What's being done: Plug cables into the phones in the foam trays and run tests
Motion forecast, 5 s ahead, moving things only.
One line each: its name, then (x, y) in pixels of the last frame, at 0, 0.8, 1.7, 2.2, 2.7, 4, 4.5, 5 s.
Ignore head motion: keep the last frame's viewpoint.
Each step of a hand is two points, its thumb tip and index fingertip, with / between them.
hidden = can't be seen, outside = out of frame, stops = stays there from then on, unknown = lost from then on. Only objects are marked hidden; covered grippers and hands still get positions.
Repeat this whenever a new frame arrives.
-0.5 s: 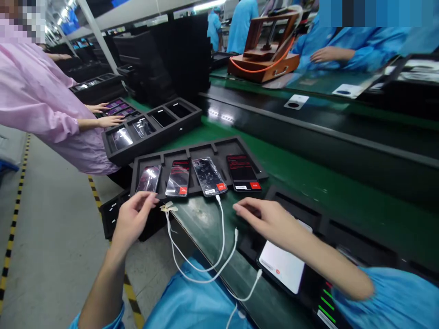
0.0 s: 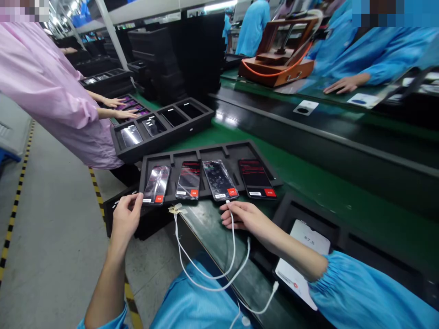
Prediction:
black foam tray of red-stickered phones: (206, 175) (205, 176) (204, 175) (231, 166) (243, 160) (259, 161) stops
white charging cable: (219, 276) (217, 278) (226, 277) (222, 266) (225, 259) (220, 251) (224, 248) (227, 246)
left hand: (142, 195)/(142, 197) (144, 194)/(145, 200) (143, 194)/(142, 192) (161, 176)/(161, 175) (172, 158)/(174, 163) (192, 147)/(193, 147) (193, 148)/(193, 148) (270, 176)/(269, 164)
right hand: (224, 205)/(219, 210) (241, 202)/(242, 212) (235, 204)/(241, 211) (236, 193)/(238, 198) (251, 189)/(248, 188) (256, 174)/(251, 178) unknown

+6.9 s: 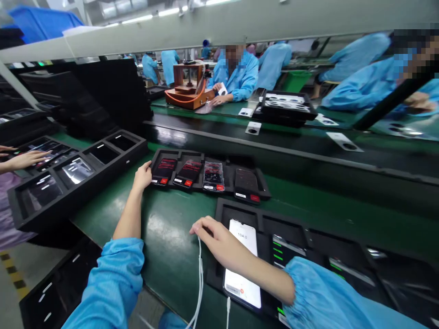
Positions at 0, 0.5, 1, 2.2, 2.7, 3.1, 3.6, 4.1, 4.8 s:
black foam tray of red-stickered phones: (206, 175) (296, 192) (216, 198) stops
black foam tray of white-labelled phones: (86, 167) (86, 167) (86, 167) (92, 189) (136, 215) (171, 244) (145, 224) (153, 220) (146, 224)
white charging cable: (201, 288) (208, 287) (145, 317) (53, 302) outside outside outside outside outside
black smartphone with white label: hidden hidden hidden outside (90, 228) (61, 271) (82, 259) (77, 265) (85, 285)
black smartphone with white label: hidden hidden hidden (94, 166) (112, 189) (87, 238) (92, 267) (99, 264) (100, 263)
left hand: (150, 168)/(152, 162) (225, 166)/(228, 164) (139, 235)/(156, 245) (121, 229)/(126, 225) (20, 253)/(56, 247) (45, 262)/(49, 280) (90, 307)/outside (94, 309)/(103, 310) (144, 306)/(170, 304)
right hand: (190, 225)/(191, 236) (205, 242)/(210, 248) (152, 221)/(155, 220) (114, 205)/(115, 223) (166, 223)/(172, 223) unknown

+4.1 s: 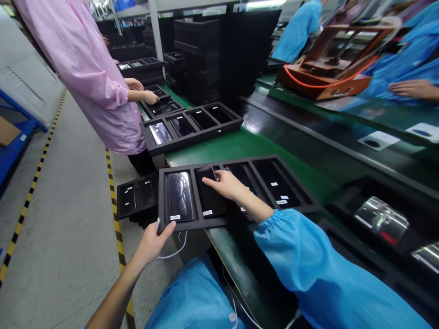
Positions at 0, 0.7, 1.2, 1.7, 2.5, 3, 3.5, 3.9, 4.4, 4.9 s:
white charging cable: (173, 255) (177, 263) (196, 276) (220, 306) stops
white charging cable: (258, 282) (258, 282) (258, 282) (258, 282) (155, 251) (158, 250) (179, 266) (189, 263) (187, 298) (198, 286)
black smartphone with white label: (210, 192) (217, 209) (216, 212) (218, 211) stops
black smartphone with white label: (180, 196) (180, 196) (180, 196) (180, 196) (180, 197) (174, 197) (180, 210) stops
left hand: (175, 223)/(174, 226) (223, 251)/(232, 265) (227, 235)/(234, 247) (177, 232)/(186, 241) (128, 205)/(135, 207) (144, 201)/(151, 198) (171, 249)/(179, 257) (184, 245)/(191, 252) (182, 240)/(188, 246) (185, 269)/(173, 279)
right hand: (199, 182)/(206, 181) (214, 187)/(218, 183) (199, 187)/(200, 184) (203, 187)/(200, 184) (168, 189)/(181, 181) (170, 190)/(178, 195) (179, 202)/(188, 204) (168, 195)/(170, 186) (169, 193)/(175, 185) (255, 211)/(251, 198)

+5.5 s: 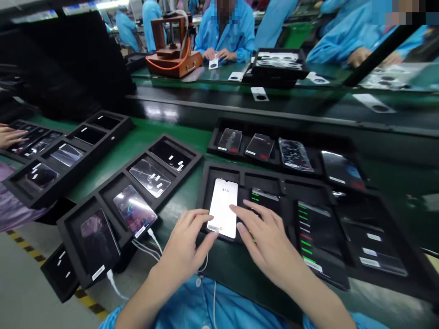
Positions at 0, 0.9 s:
left hand: (214, 233)/(216, 224) (219, 232)/(223, 246)
right hand: (239, 225)/(228, 210) (250, 242)/(234, 219)

